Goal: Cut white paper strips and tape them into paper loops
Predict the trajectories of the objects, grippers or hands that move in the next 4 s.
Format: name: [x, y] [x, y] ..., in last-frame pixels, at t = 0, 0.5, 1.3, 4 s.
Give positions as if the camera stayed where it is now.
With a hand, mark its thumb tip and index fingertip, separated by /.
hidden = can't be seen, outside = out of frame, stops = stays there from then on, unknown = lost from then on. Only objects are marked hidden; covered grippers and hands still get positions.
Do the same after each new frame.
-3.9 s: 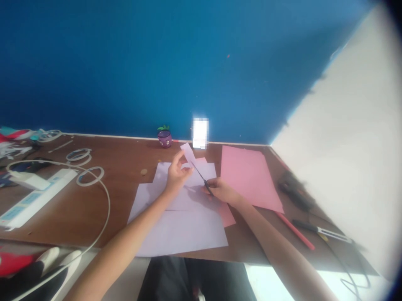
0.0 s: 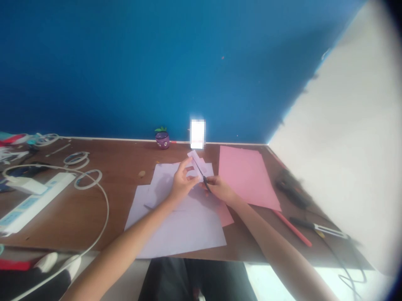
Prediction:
black-handled scissors: [203, 177] [204, 176] [205, 177] [212, 165]
white paper strip: [198, 161] [201, 162] [202, 163] [202, 177]
left hand: [200, 177]/[192, 158] [202, 179]/[195, 159] [203, 181]/[197, 162] [186, 157]/[189, 155]
right hand: [202, 184]/[204, 191] [203, 184]/[207, 190] [203, 183]/[205, 189] [209, 179]/[210, 177]

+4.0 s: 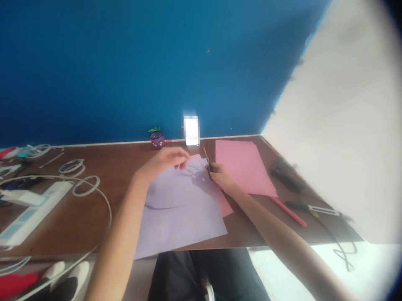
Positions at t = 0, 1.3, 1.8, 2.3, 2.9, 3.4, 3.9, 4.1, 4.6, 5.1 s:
black-handled scissors: [208, 161] [208, 162] [207, 162] [207, 163] [210, 162] [207, 164] [211, 160] [212, 158] [202, 163] [189, 172]
white paper strip: [199, 174] [199, 174] [199, 174] [199, 174] [199, 174] [201, 172] [196, 163] [200, 172] [208, 178] [205, 177]
white paper strip: [188, 159] [190, 163] hidden hidden [175, 144] [173, 145] stops
left hand: [181, 155]/[184, 153] [192, 164]/[193, 164] [192, 163]/[191, 165] [191, 163]/[192, 167] [180, 140]/[178, 140] [204, 167]/[203, 170] [197, 163]/[196, 168] [197, 169]/[198, 174] [207, 179]/[211, 180] [203, 174]/[203, 179]

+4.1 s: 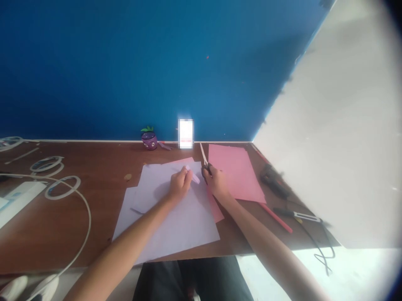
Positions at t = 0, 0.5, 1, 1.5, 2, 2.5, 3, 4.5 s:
black-handled scissors: [205, 161] [196, 166] [182, 175] [172, 182] [159, 182] stops
white paper strip: [193, 176] [201, 182] [198, 181] [192, 169] [191, 172] [198, 185] [196, 176] [187, 170]
single pink paper sheet: [216, 210] [216, 210] [216, 210] [216, 210] [216, 210] [216, 210] [216, 210] [212, 201]
left hand: [191, 172]/[191, 178] [200, 183]/[204, 184] [196, 178]/[196, 183] [191, 171]/[189, 178] [186, 165]/[189, 174] [198, 172]/[195, 184] [199, 174]/[195, 187] [189, 169]/[185, 179]
right hand: [205, 170]/[205, 174] [202, 179]/[200, 173] [202, 184]/[197, 182] [197, 185]/[192, 182] [198, 177]/[197, 180] [249, 166]/[252, 160] [235, 167]/[236, 164] [255, 168]/[249, 156]

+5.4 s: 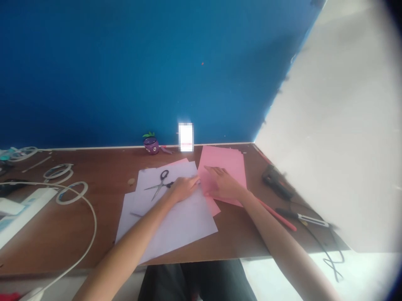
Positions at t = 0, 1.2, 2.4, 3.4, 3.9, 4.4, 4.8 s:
white paper strip: [199, 179] [199, 182] [203, 194] [217, 173] stops
white tape roll: [72, 193] [72, 193] [72, 193] [72, 193] [66, 198] [156, 157] [207, 169]
trimmed white paper sheet: [167, 190] [167, 190] [158, 192] stops
large white paper sheet: [165, 225] [164, 227] [150, 231] stops
single pink paper sheet: [212, 206] [213, 206] [201, 213] stops
left hand: [197, 183]/[200, 182] [196, 186]/[200, 184] [201, 170]/[207, 178] [111, 178]/[100, 173] [98, 185]/[84, 181] [155, 168]/[161, 160] [204, 171]/[205, 168]
right hand: [207, 192]/[205, 167] [212, 196]/[201, 182] [204, 184]/[202, 181] [214, 172]/[215, 178] [214, 172]/[215, 178] [215, 173]/[216, 178] [218, 172]/[219, 177]

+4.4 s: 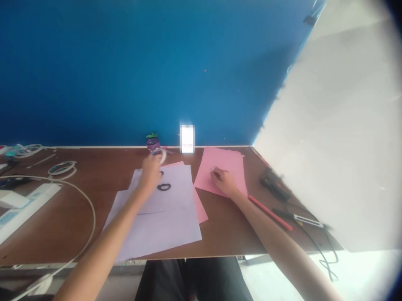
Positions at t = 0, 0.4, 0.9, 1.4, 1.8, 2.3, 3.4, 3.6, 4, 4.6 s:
white paper strip: [214, 171] [216, 171] [218, 170] [221, 192] [221, 193] [222, 194] [217, 167] [222, 194] stops
white tape roll: [158, 156] [208, 168] [201, 168] [203, 170] [201, 173] [204, 176] [203, 170] [206, 169] [208, 168] [210, 170]
left hand: [157, 166]/[163, 160] [204, 170]/[205, 168] [195, 169]/[196, 168] [196, 167]/[198, 169] [194, 165]/[198, 174] [198, 166]/[198, 178] unknown
right hand: [215, 173]/[215, 179] [218, 172]/[218, 177] [218, 173]/[215, 169] [214, 170]/[210, 164] [211, 174]/[207, 168] [215, 171]/[213, 172] [208, 178]/[206, 173] [216, 172]/[214, 169] [217, 170]/[216, 169] [214, 173]/[210, 166]

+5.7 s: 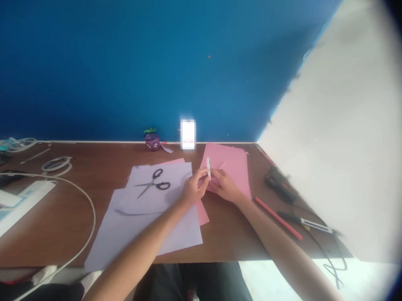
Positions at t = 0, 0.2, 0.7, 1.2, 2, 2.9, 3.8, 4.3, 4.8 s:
white paper strip: [221, 166] [221, 166] [221, 165] [222, 165] [222, 166] [225, 165] [224, 194] [224, 195] [224, 191]
white tape roll: [209, 169] [207, 170] [208, 169] [208, 170] [211, 170] [213, 168] [213, 166] [212, 170] [219, 163]
left hand: [210, 179]/[210, 171] [209, 178]/[208, 171] [209, 179]/[209, 177] [206, 175]/[208, 173] [207, 174]/[207, 175] [206, 173]/[207, 173] [208, 175]/[209, 173] [205, 173]/[206, 173] [211, 180]/[212, 180]
right hand: [209, 182]/[204, 172] [209, 181]/[203, 171] [211, 180]/[205, 170] [209, 181]/[205, 172] [209, 181]/[206, 172] [210, 180]/[206, 170] [212, 178]/[207, 170] [215, 174]/[209, 167] [221, 169]/[216, 161]

